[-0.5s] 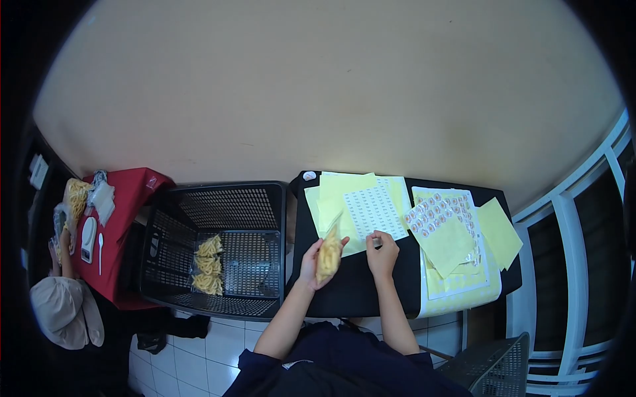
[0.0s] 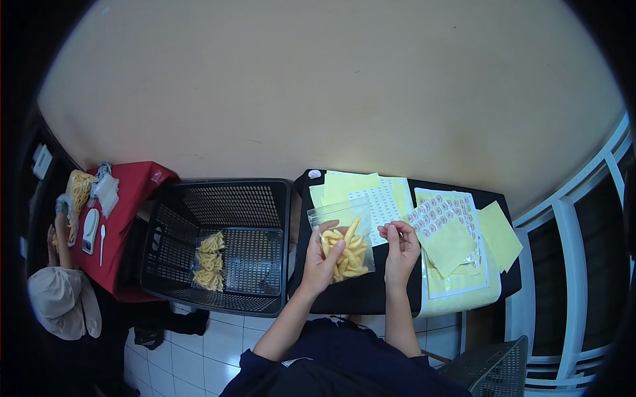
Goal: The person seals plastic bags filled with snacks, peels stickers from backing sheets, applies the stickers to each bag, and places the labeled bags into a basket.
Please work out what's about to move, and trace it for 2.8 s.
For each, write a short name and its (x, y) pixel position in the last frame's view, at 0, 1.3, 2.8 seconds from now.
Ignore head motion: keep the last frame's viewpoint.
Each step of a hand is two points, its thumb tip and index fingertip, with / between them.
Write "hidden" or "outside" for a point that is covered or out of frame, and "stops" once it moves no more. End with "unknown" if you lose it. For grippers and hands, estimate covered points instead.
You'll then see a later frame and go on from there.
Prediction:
clear plastic bag of yellow snacks: (343, 243) (344, 252) (347, 259)
small white sticker: (388, 225) (370, 217) (427, 182)
left hand: (341, 241)/(336, 223) (344, 260)/(338, 238) (314, 241)/(334, 224)
right hand: (391, 227)/(391, 223) (348, 239)/(393, 204) (380, 222)/(433, 185)

